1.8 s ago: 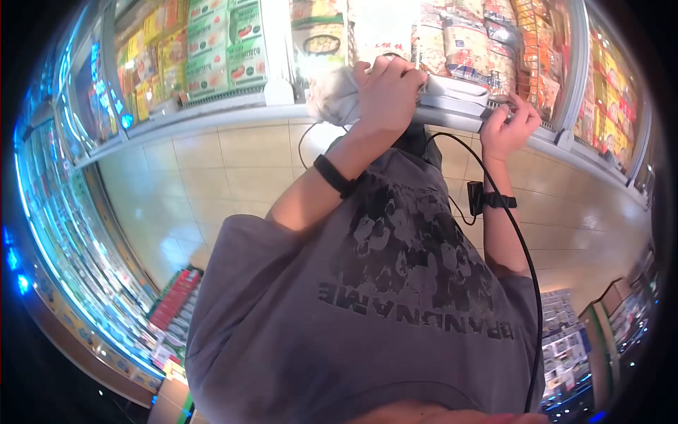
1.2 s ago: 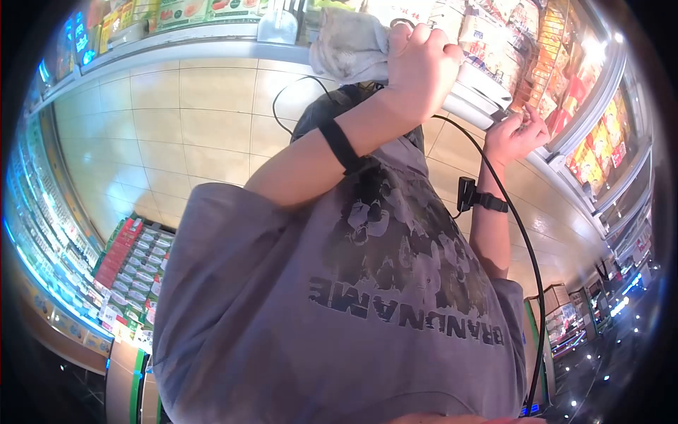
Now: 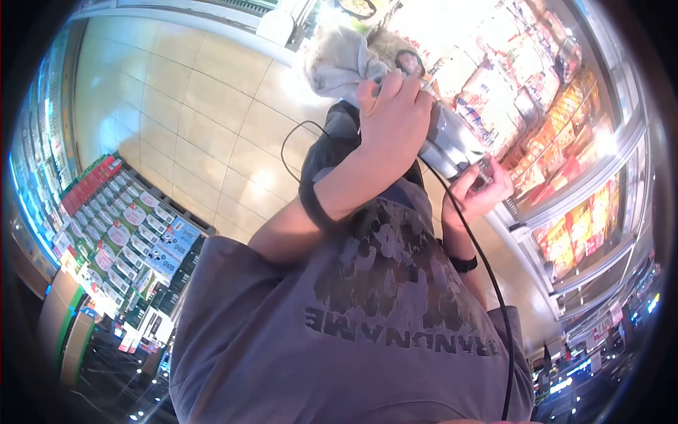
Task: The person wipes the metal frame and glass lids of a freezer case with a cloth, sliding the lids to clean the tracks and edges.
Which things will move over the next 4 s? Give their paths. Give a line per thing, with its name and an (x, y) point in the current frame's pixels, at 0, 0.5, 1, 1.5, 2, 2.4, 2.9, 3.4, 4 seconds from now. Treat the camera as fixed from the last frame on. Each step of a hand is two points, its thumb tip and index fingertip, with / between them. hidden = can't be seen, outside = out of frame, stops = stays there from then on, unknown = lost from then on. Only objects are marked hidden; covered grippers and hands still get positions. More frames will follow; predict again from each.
left hand: (420, 108)/(423, 104) (420, 113)/(429, 105) (418, 109)/(424, 105) (414, 112)/(420, 108) (420, 106)/(424, 103) (438, 93)/(447, 93) (419, 97)/(431, 98) (444, 96)/(449, 100) (465, 116)/(466, 120)

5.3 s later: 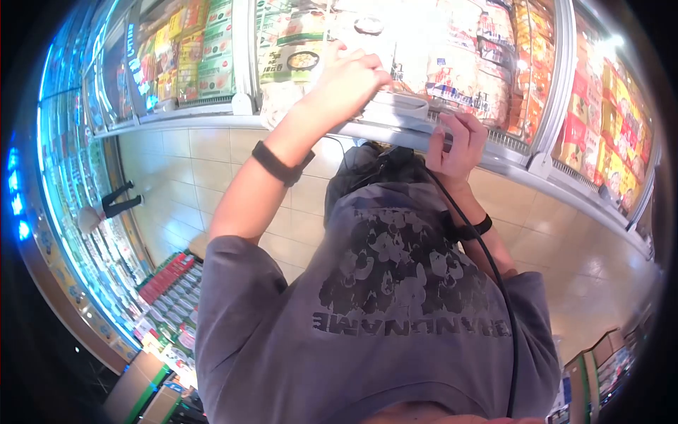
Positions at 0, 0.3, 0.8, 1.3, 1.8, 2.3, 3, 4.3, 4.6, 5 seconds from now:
light grey cleaning cloth: (284, 104) (300, 92) (416, 111) (408, 111) (436, 102) (439, 146) (546, 161) (521, 147) stops
left hand: (375, 86)/(386, 89) (385, 86)/(395, 88) (430, 101)/(433, 108) (428, 94)/(434, 102) (459, 91)/(465, 94) (503, 92)/(514, 69) (412, 97)/(418, 91) (409, 102)/(406, 103) stops
right hand: (442, 127)/(444, 114) (463, 135)/(474, 119) (481, 138)/(489, 126) (477, 135)/(479, 125) (477, 126)/(478, 110) (464, 127)/(494, 87) (483, 100)/(485, 81) (437, 118)/(437, 115) (436, 118)/(436, 112) (438, 123)/(436, 121)

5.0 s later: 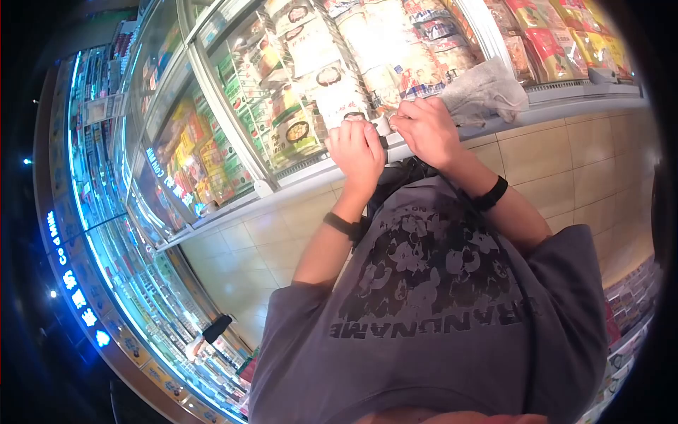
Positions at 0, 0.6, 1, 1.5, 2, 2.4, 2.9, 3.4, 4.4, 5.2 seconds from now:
right hand: (399, 128)/(397, 127) (399, 128)/(395, 125) (399, 130)/(397, 129) (395, 122)/(394, 120) (396, 122)/(391, 117) (398, 124)/(393, 119) (402, 129)/(399, 128) (413, 115)/(408, 113) (396, 121)/(391, 120) (391, 118)/(387, 116)

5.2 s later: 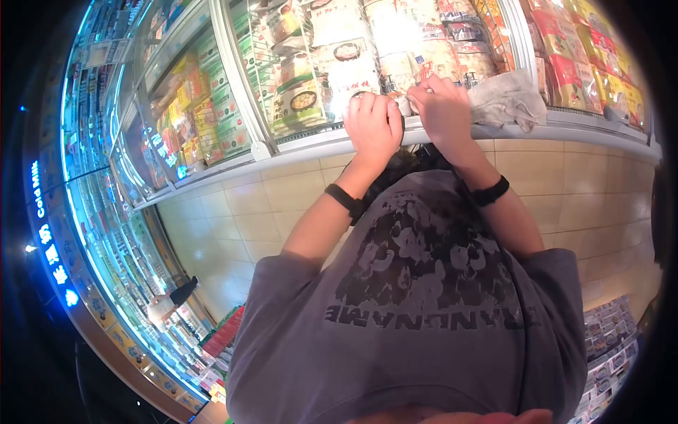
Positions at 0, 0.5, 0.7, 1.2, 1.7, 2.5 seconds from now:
light grey cleaning cloth: (504, 103) (505, 101) (508, 102) (505, 102) (500, 108) (478, 123)
left hand: (393, 103)/(389, 106) (392, 102)/(389, 105) (393, 104)/(391, 106) (387, 102)/(389, 106) (351, 106)/(361, 101) (319, 170)/(311, 159)
right hand: (415, 101)/(411, 98) (416, 104)/(414, 100) (417, 102)/(413, 99) (414, 102)/(414, 100) (418, 125)/(412, 117) (407, 144)/(395, 124)

